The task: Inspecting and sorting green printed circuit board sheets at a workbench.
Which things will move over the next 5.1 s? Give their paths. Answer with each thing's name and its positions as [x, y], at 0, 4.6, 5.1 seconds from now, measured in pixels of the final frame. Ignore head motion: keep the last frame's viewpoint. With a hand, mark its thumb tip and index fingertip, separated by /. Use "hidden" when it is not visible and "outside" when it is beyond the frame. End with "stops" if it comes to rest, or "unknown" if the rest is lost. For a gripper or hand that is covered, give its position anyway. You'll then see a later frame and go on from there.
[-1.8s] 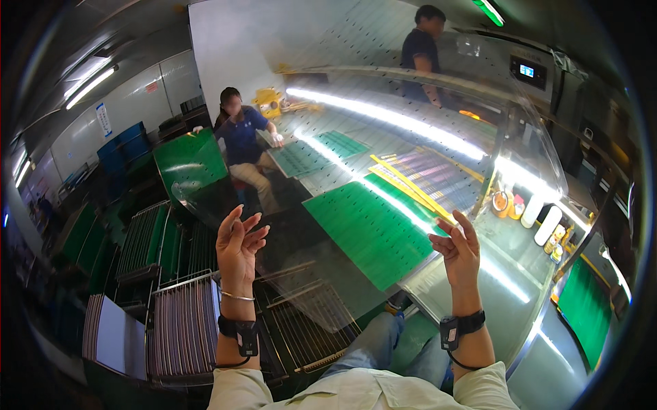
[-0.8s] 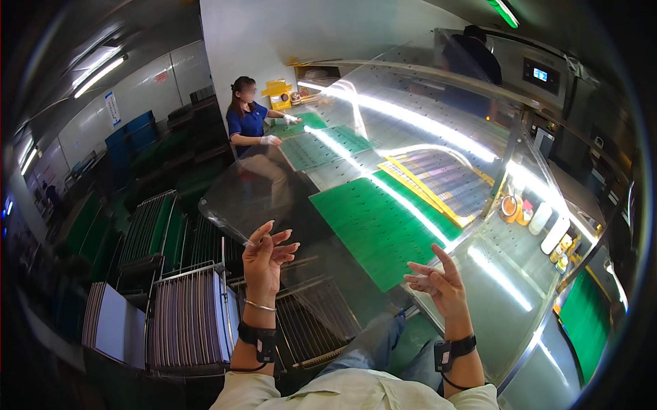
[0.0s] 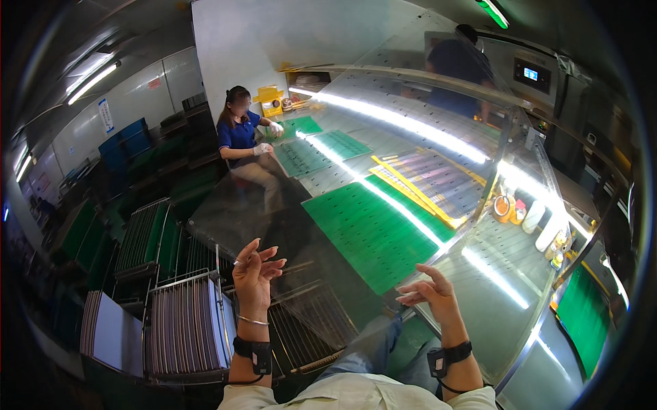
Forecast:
clear film sheet with dot pattern: [354, 200] hidden [499, 339]
green circuit board sheet: hidden [451, 304] [476, 329]
left hand: [254, 254]/[258, 241] [403, 325]/[400, 337] [431, 377]/[436, 383]

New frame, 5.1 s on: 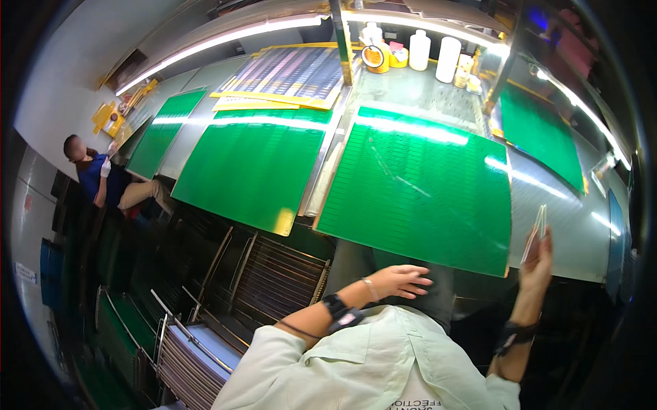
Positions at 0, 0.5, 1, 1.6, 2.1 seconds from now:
clear film sheet with dot pattern: [462, 190] [422, 216] [429, 201] [435, 192] [430, 110]
left hand: [415, 270]/[425, 271] [350, 268]/[356, 263] [330, 256]/[336, 251] [309, 234]/[311, 223] [252, 96]/[277, 77]
right hand: [547, 238]/[545, 225] [468, 270]/[468, 257] [512, 265]/[510, 262] [507, 259]/[512, 253] [539, 67]/[537, 26]

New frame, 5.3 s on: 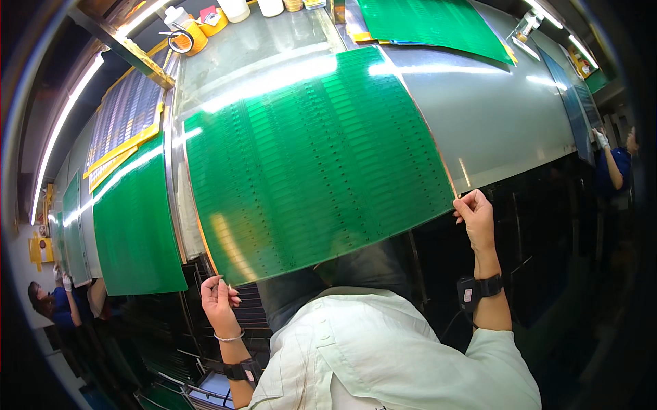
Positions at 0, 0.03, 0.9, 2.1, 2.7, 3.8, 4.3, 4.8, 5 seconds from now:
clear film sheet with dot pattern: [313, 169] [313, 169] [315, 168] [315, 166] [316, 167] [295, 168] [296, 174] [294, 173] [290, 176]
right hand: [456, 200]/[461, 204] [456, 200]/[461, 204] [457, 198]/[461, 203] [462, 195]/[468, 198] [459, 197]/[464, 201] [473, 188]/[477, 195] [470, 203]/[467, 186] [325, 247]/[306, 215] [353, 200]/[347, 161]

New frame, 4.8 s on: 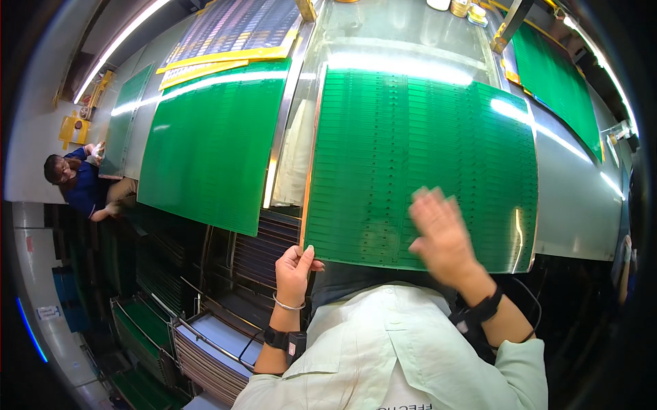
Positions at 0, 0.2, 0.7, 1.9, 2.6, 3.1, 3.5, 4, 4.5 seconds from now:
left hand: [310, 248]/[315, 252] [311, 249]/[314, 251] [283, 242]/[282, 241] [319, 227]/[368, 225] [326, 231]/[379, 235] [323, 232]/[380, 236] [296, 239]/[338, 237] [297, 239]/[303, 245] [297, 248]/[296, 258]
right hand: [420, 249]/[420, 213] [461, 218]/[473, 183] [399, 273]/[408, 242] [404, 255]/[401, 232] [407, 262]/[395, 248] [409, 261]/[399, 248] [403, 269]/[390, 248] [415, 266]/[409, 274] [423, 202]/[418, 165]

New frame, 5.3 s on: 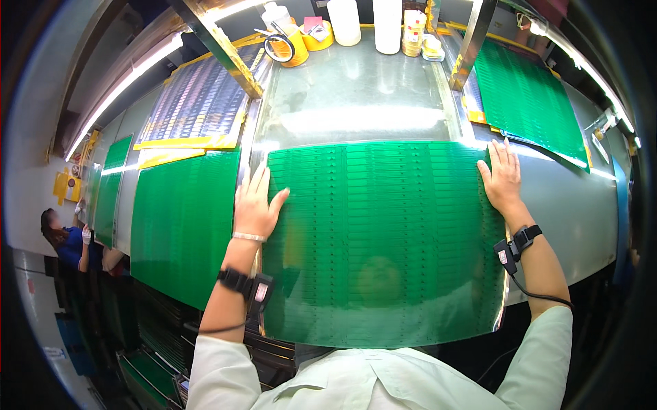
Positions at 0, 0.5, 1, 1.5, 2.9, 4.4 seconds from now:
clear film sheet with dot pattern: [382, 241] [375, 236] [376, 232] [373, 232] [371, 246] [384, 280]
green circuit board sheet: [382, 241] [375, 234] [375, 234] [375, 234] [372, 246] [386, 274]
left hand: [284, 193]/[266, 168] [289, 164]/[270, 146] [287, 167]/[268, 146] [288, 168]/[269, 146] [277, 183]/[265, 169] [263, 316]/[274, 309]
right hand: [483, 163]/[494, 144] [486, 165]/[494, 144] [405, 228]/[393, 211] [413, 226]/[395, 212] [515, 270]/[523, 249] [507, 332]/[504, 306]

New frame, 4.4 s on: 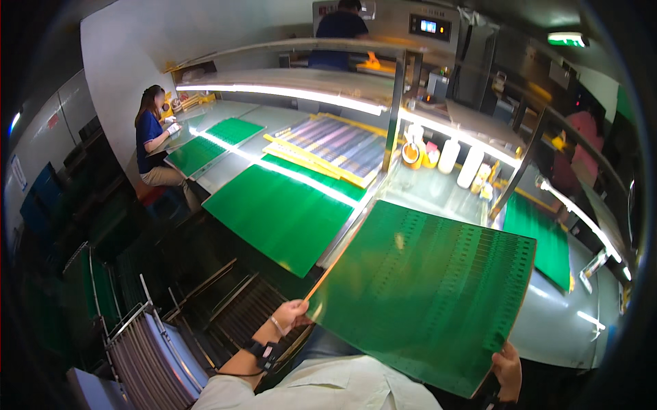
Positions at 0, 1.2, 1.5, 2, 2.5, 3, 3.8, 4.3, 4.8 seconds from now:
green circuit board sheet: [282, 210] [282, 210] [279, 217] [200, 242] [152, 293] [166, 275] [129, 349] hidden hidden
left hand: [306, 302]/[313, 305] [249, 262]/[262, 267] [260, 243]/[261, 244] [188, 292]/[188, 284] [157, 378]/[147, 365] [151, 353]/[145, 343] outside/[112, 403] unknown
right hand: [496, 354]/[493, 338] [352, 62]/[346, 66] [361, 192]/[354, 193] [372, 247]/[365, 242] [324, 279]/[314, 267] [312, 303]/[304, 293] [312, 280]/[294, 263] [309, 243]/[289, 230] [312, 234]/[294, 223]

